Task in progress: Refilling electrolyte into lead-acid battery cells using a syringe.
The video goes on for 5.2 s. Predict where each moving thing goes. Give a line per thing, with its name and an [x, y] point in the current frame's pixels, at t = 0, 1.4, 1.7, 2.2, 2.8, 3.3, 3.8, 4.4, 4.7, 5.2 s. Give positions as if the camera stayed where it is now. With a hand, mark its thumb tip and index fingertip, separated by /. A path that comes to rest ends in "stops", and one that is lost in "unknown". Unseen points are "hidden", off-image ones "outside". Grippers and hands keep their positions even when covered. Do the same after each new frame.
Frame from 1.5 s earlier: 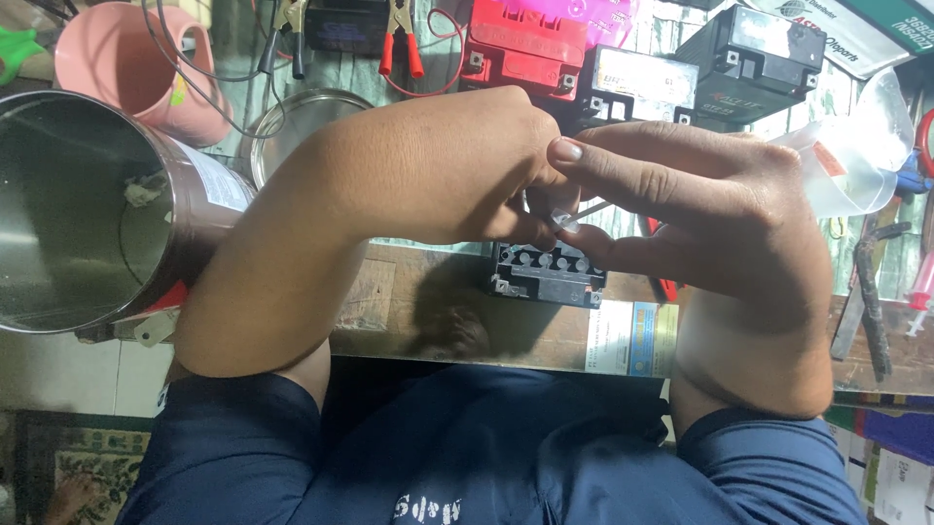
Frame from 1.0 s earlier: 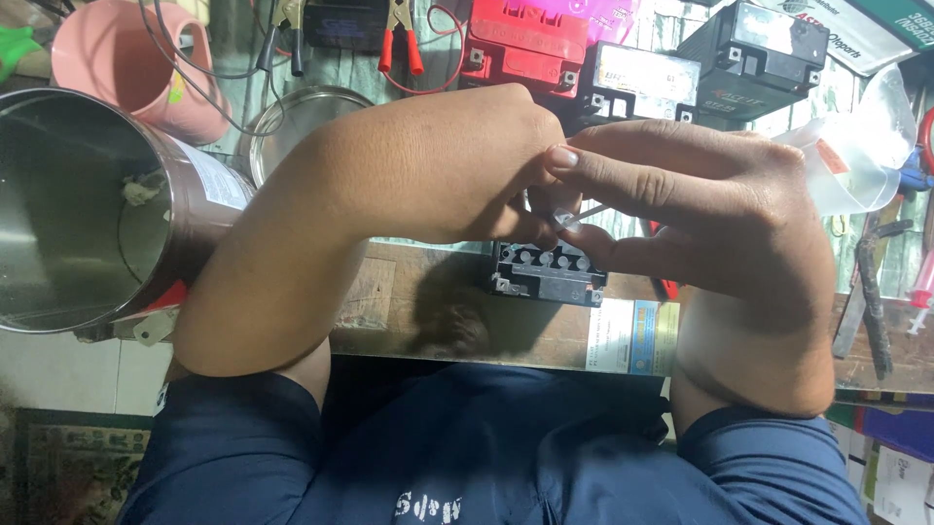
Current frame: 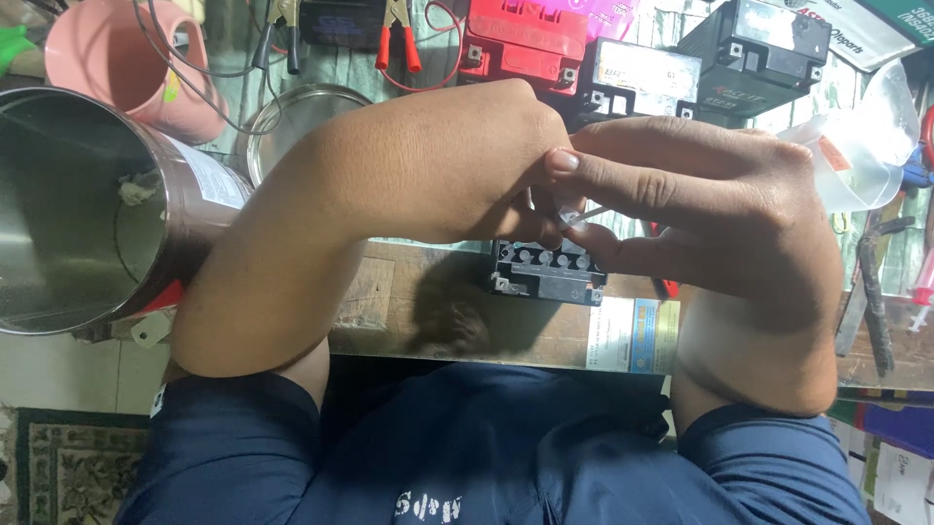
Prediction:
thin clear syringe with white plunger: [569, 217] [571, 218] [571, 218] [569, 218] [549, 77] [355, 166] [383, 182] [378, 188] [433, 175] [627, 184]
left hand: [560, 242]/[540, 218] [562, 238]/[532, 220] [563, 242]/[529, 222] [558, 240]/[525, 221] [568, 111]/[543, 120] [385, 185]/[387, 178] [409, 200]/[412, 194] [408, 206]/[413, 192] [466, 216]/[479, 200] [599, 219]/[608, 171]
right hand: [562, 204]/[557, 164] [565, 206]/[558, 167] [570, 204]/[555, 169] [562, 233]/[568, 161] [602, 234]/[624, 171] [562, 323]/[581, 216] [553, 315]/[569, 217] [595, 285]/[607, 212] [615, 259]/[623, 203] [582, 250]/[747, 150]

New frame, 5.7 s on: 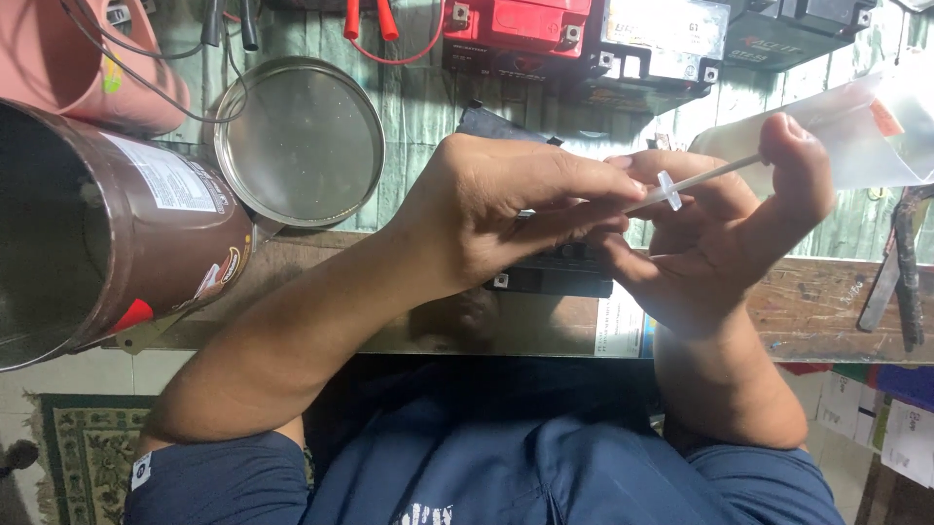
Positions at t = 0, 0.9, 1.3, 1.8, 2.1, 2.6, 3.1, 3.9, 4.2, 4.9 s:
thin clear syringe with white plunger: [657, 194] [722, 137] [679, 171] [656, 186] [649, 191] [640, 256] [745, 167] [765, 189] stops
left hand: [606, 228]/[637, 192] [511, 148]/[534, 119] [502, 308]/[485, 195] [486, 279]/[489, 201] [489, 281]/[490, 202] [487, 278]/[490, 202] [486, 284]/[491, 201] [539, 251]/[503, 256] [536, 245]/[506, 256] [511, 227]/[510, 245]
right hand: [599, 215]/[777, 149] [705, 148]/[839, 72] [657, 176]/[775, 133] [633, 196]/[742, 160] [624, 203]/[736, 167] [700, 294]/[734, 303] [734, 169]/[854, 132] [754, 199]/[874, 162] stops

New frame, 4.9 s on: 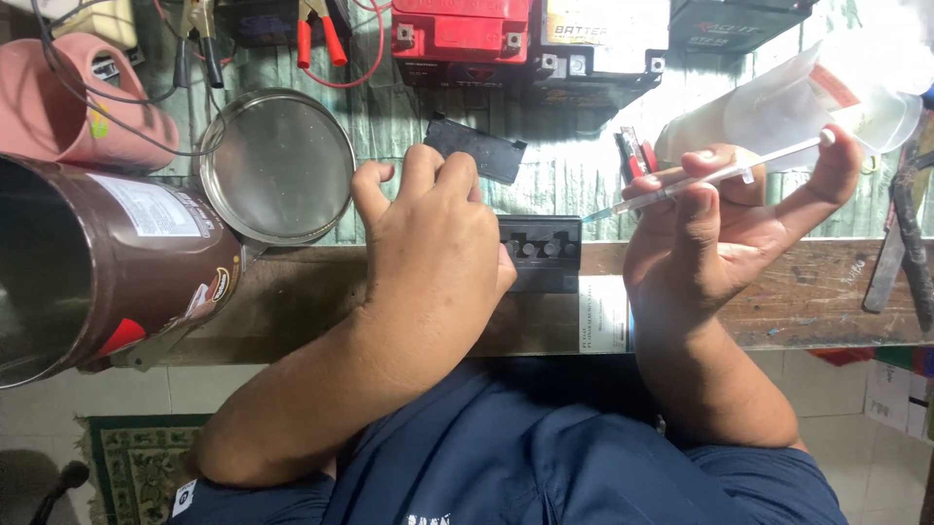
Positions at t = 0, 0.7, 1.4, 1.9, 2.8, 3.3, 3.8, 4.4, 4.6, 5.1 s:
thin clear syringe with white plunger: [718, 176] [718, 184] [634, 222] [614, 230] [596, 254] [586, 264] [579, 260] [583, 256] [609, 254] [738, 212]
left hand: [472, 230]/[473, 248] [500, 247]/[479, 253] [444, 192]/[431, 199] [441, 192]/[432, 203] [426, 164]/[423, 182] [442, 168]/[438, 183] [464, 182]/[458, 195] [463, 180]/[454, 194] [461, 174]/[458, 180] [451, 154]/[470, 165]
right hand: [701, 180]/[833, 140] [679, 200]/[827, 167] [609, 232]/[723, 215] [591, 242]/[696, 233] [685, 263]/[571, 247] [667, 280]/[572, 260] [566, 261]/[636, 272] [563, 259]/[653, 249] [605, 259]/[695, 266] [730, 221]/[838, 181]

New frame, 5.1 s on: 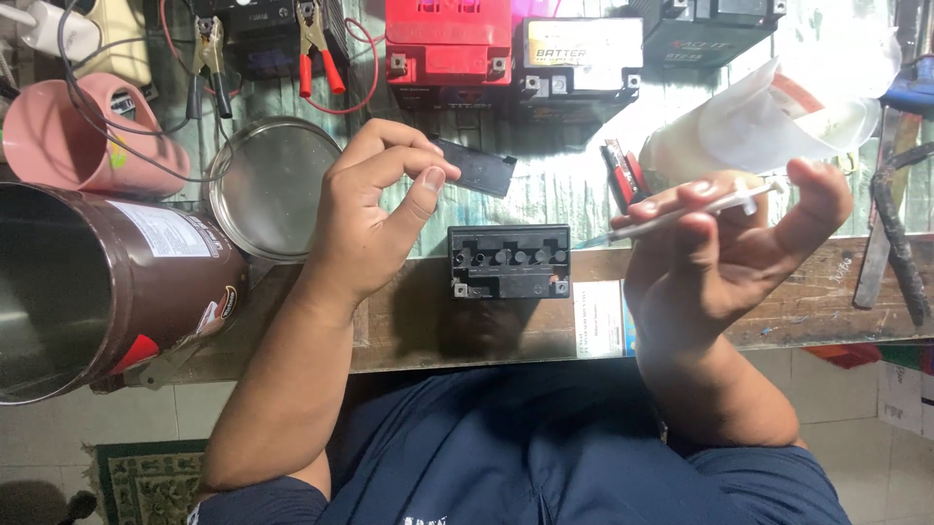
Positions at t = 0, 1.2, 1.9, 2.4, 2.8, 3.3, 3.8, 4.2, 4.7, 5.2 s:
thin clear syringe with white plunger: [703, 210] outside outside [913, 53] [912, 50] [917, 47] [921, 44] [927, 40] outside outside
left hand: [436, 168]/[456, 178] outside [926, 60]/outside [928, 56]/outside outside outside outside outside outside outside
right hand: [697, 219]/[790, 178] [898, 64]/outside [855, 68]/outside [825, 85]/outside [814, 88]/outside [823, 79]/outside [828, 78]/outside [831, 72]/outside [845, 68]/outside [845, 69]/outside

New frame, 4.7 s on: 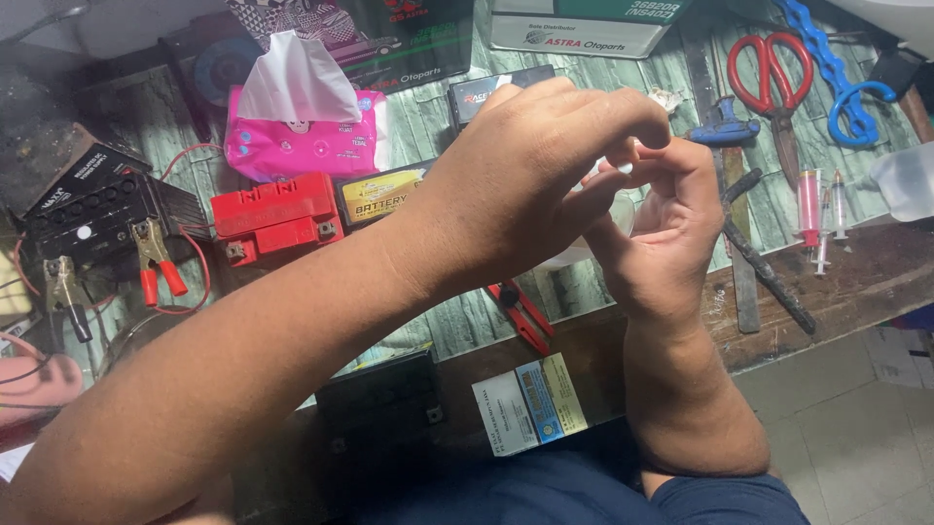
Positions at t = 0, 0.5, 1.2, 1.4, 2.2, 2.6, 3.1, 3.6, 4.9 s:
thin clear syringe with white plunger: [622, 166] [625, 165] [628, 164] [630, 164] [631, 161] [635, 160] [638, 159] [644, 157] [656, 151]
left hand: [634, 176]/[644, 143] [640, 180]/[646, 140] [635, 176]/[653, 135] [636, 181]/[653, 133] [633, 179]/[658, 123] [637, 181]/[662, 117] [634, 177]/[662, 114] [645, 175]/[670, 117] [672, 168]/[650, 148]

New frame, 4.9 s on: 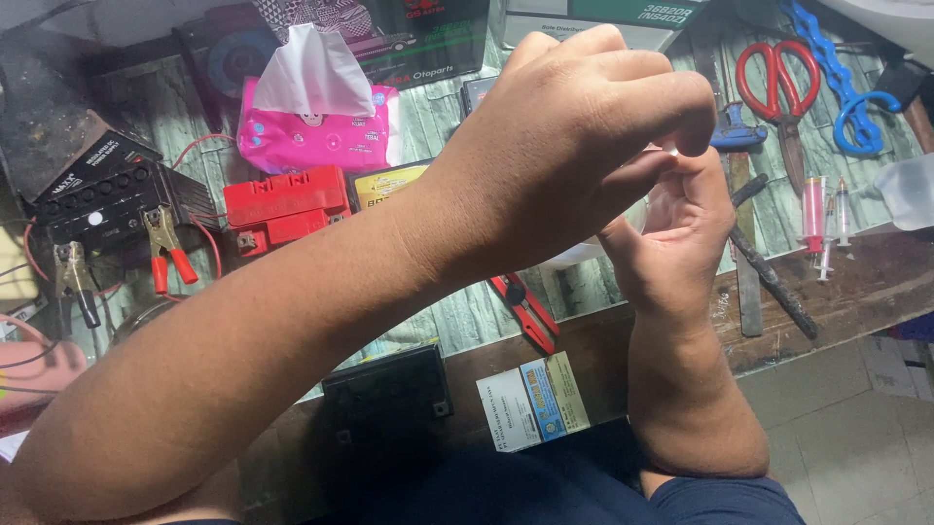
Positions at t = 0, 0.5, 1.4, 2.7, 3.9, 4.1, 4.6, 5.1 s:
thin clear syringe with white plunger: [673, 150] hidden hidden [705, 161] [394, 363] [400, 358] [415, 365] [398, 383]
left hand: [689, 167]/[671, 145] [690, 156]/[672, 145] [695, 165]/[700, 122] [328, 316]/[292, 253] [296, 398]/[316, 365] [335, 387]/[351, 376] [358, 384]/[374, 369] [341, 377]/[360, 385]
right hand: [593, 205]/[646, 153] [591, 202]/[644, 155] [590, 194]/[640, 163] [676, 168]/[744, 143] [398, 355]/[433, 334] [396, 349]/[452, 315] [410, 365]/[453, 355] [399, 381]/[424, 385]

